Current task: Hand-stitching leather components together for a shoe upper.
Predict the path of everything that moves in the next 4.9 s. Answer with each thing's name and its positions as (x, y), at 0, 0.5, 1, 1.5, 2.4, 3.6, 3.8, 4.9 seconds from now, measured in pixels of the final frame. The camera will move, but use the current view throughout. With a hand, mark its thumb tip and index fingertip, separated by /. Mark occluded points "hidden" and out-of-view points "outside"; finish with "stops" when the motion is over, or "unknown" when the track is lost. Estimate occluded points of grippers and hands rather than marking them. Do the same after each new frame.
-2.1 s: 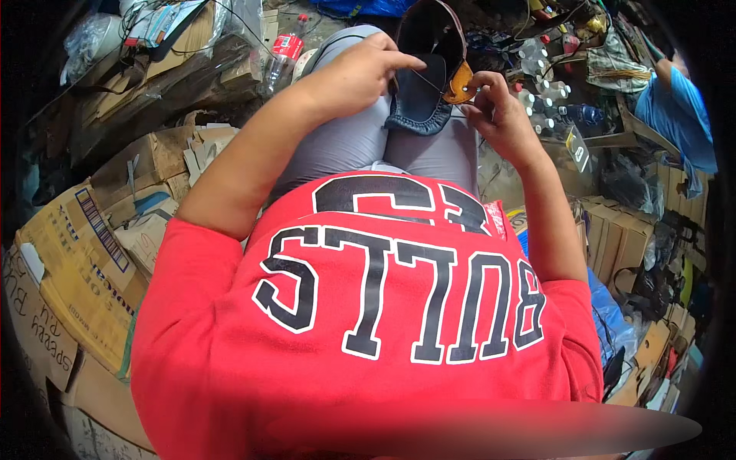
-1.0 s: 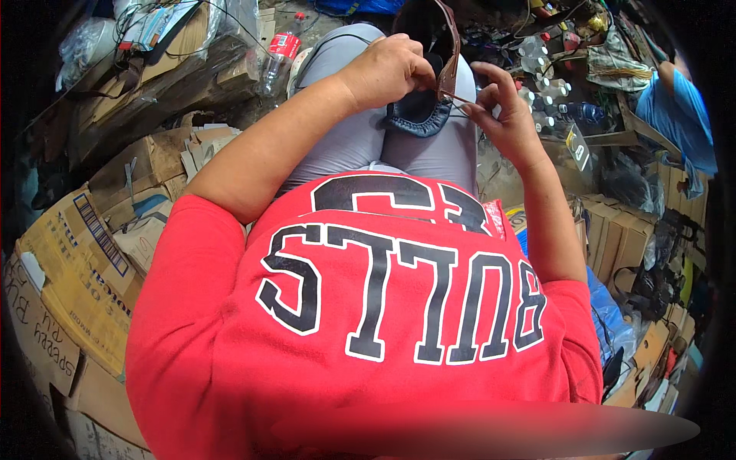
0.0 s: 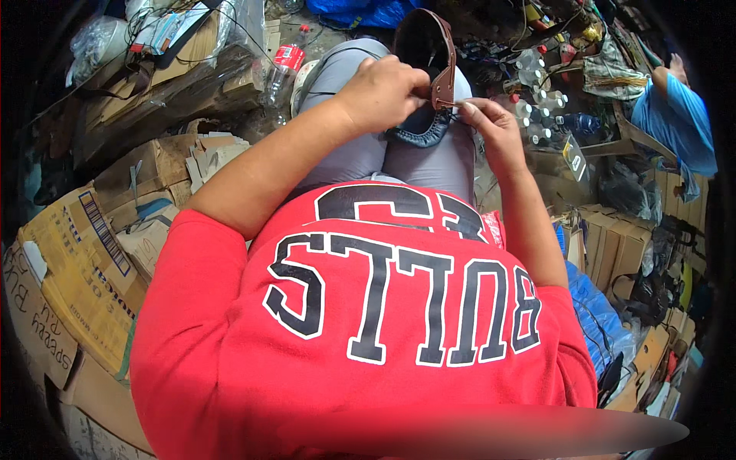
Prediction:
brown and navy leather shoe upper: (425, 74) (396, 65) (415, 76) (424, 84) (446, 115) (424, 87) (426, 91) (454, 74)
left hand: (422, 101)/(422, 92) (361, 91)/(367, 89) (386, 86)/(397, 80) (415, 108)/(417, 109) (401, 75)/(424, 90) (402, 123)/(402, 107) (391, 112)/(371, 109) (425, 28)/(439, 20)
right hand: (462, 109)/(458, 111) (515, 111)/(505, 108) (467, 113)/(467, 99) (460, 114)/(452, 108) (569, 64)/(556, 67) (454, 132)/(460, 130) (461, 126)/(471, 139) (541, 135)/(550, 118)

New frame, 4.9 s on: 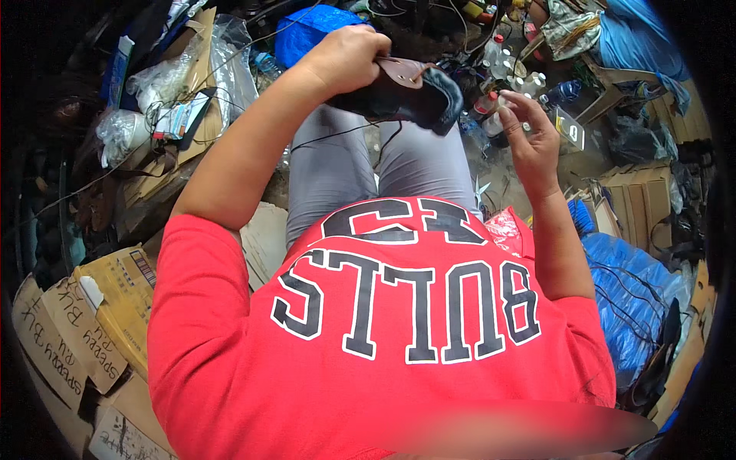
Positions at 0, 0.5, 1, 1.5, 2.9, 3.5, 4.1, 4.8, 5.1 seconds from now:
brown and navy leather shoe upper: (398, 94) (368, 123) (326, 83) (296, 109) (321, 141) stops
sewing needle with dark thread: hidden hidden (353, 71) (569, 93) hidden (336, 110) stops
left hand: (372, 66)/(380, 55) (354, 98)/(356, 48) (288, 72)/(298, 48) (267, 93)/(282, 72) (307, 115)/(310, 118) (314, 114)/(320, 117) (313, 111)/(320, 114) (318, 116)/(324, 115) (324, 117)/(327, 112)
right hand: (499, 114)/(501, 96) (369, 96)/(378, 72) (365, 72)/(355, 71) (635, 85)/(614, 53) outside (347, 114)/(343, 108) (346, 118)/(343, 111) (347, 118)/(343, 111) (347, 116)/(338, 106)

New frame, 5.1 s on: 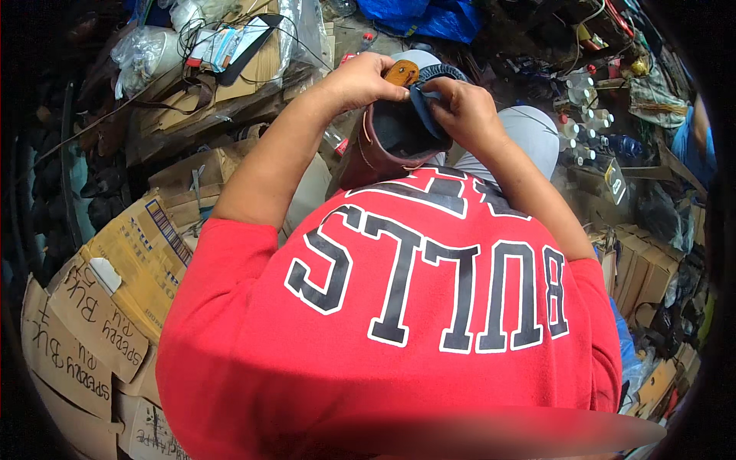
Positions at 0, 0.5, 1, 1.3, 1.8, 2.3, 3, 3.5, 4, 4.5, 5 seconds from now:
brown and navy leather shoe upper: (403, 122) (410, 122) (416, 119) (415, 120) (423, 123) (428, 126) (422, 128) (427, 129) (426, 128) (402, 120) (402, 123)
sewing needle with dark thread: (419, 91) (426, 99) (434, 98) (436, 97) (440, 100) (445, 106) (443, 103) (442, 100) (442, 100) (429, 88) (422, 92)
left hand: (408, 94)/(409, 85) (416, 92)/(418, 86) (421, 92)/(422, 88) (420, 93)/(422, 88) (422, 96)/(417, 91) (430, 93)/(420, 93) (425, 92)/(417, 92) (422, 91)/(421, 92) (422, 95)/(422, 93) (403, 95)/(410, 85) (404, 94)/(409, 85)
right hand: (434, 104)/(427, 88) (450, 111)/(432, 101) (452, 109)/(443, 101) (458, 110)/(442, 101) (466, 116)/(444, 102) (454, 112)/(449, 99) (429, 103)/(446, 100) (445, 104)/(445, 103) (447, 104)/(444, 103) (449, 96)/(439, 84) (440, 105)/(435, 91)

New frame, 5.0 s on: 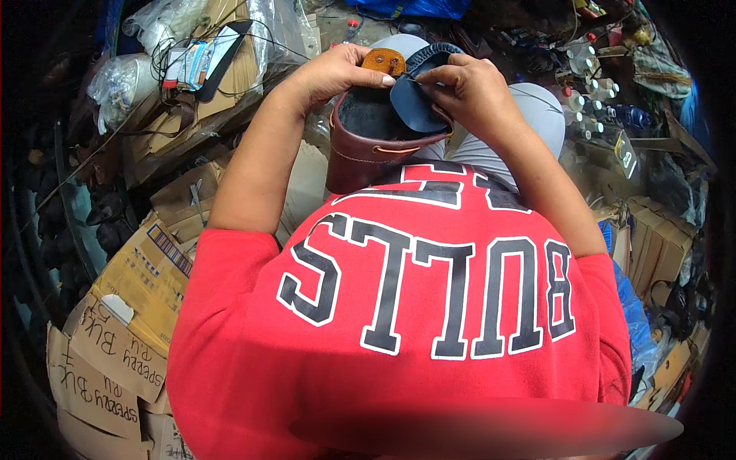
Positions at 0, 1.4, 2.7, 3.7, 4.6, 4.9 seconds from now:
brown and navy leather shoe upper: (393, 115) (412, 117) (416, 121) (422, 122) stops
sewing needle with dark thread: (411, 79) (430, 84) (432, 86) (439, 89) (441, 85) (443, 90)
left hand: (391, 84)/(397, 72) (413, 83)/(410, 71) (421, 87)/(415, 72) (427, 91)/(422, 76) stops
right hand: (432, 92)/(425, 77) (448, 102)/(438, 88) (441, 95)/(433, 84) (450, 96)/(449, 87) (446, 96)/(445, 86) (457, 98)/(448, 92)

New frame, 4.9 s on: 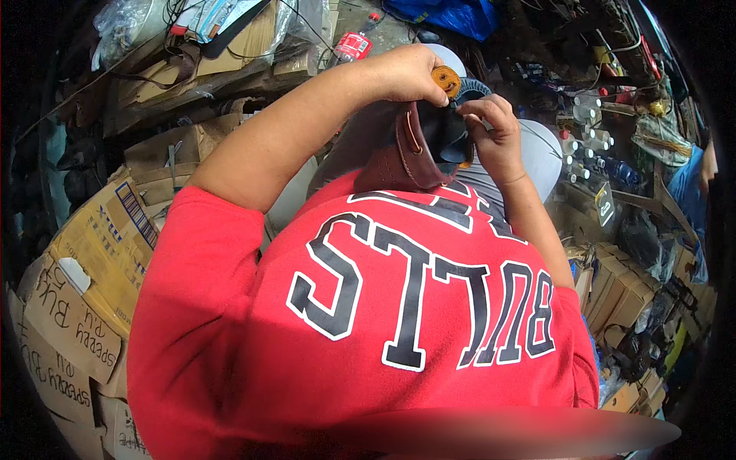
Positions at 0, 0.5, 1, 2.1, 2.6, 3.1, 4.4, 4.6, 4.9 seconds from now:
brown and navy leather shoe upper: (428, 131) (431, 132) (432, 133) (440, 147) stops
left hand: (441, 104)/(438, 88) (445, 105)/(440, 90) (443, 106)/(440, 86) (430, 128)/(441, 108) (427, 120)/(442, 103) (421, 124)/(445, 109) (430, 129)/(451, 112) (431, 118)/(450, 97) (428, 119)/(448, 102)

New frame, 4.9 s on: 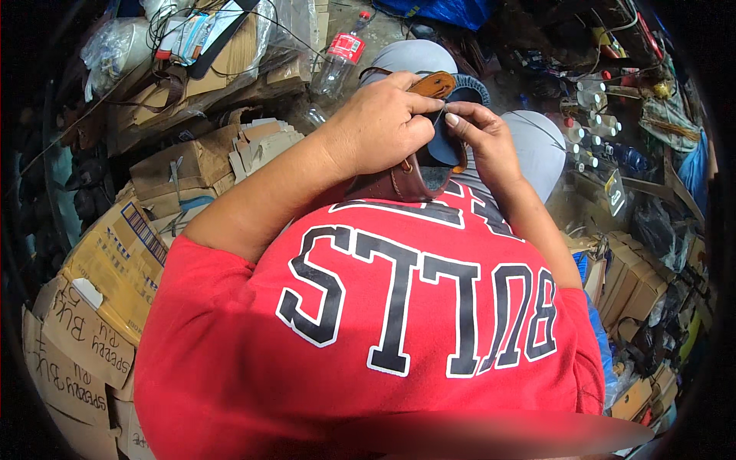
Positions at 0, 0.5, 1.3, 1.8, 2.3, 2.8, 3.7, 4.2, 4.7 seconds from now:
brown and navy leather shoe upper: (435, 143) (435, 144) (433, 140) (433, 142) (431, 142) (430, 142) (417, 129) (410, 122) (409, 125)
left hand: (415, 121)/(437, 100) (419, 128)/(443, 108) (413, 123)/(440, 108) (417, 126)/(439, 112) (414, 126)/(441, 113) (418, 120)/(436, 108) (436, 92)/(434, 80) (432, 92)/(431, 82) (437, 93)/(434, 87)
right hand: (449, 120)/(444, 111) (451, 118)/(443, 107) (452, 116)/(446, 108) (451, 119)/(448, 110) (454, 120)/(453, 110) (463, 122)/(463, 109) (466, 109)/(462, 97) (473, 113)/(460, 106) (474, 116)/(458, 106)

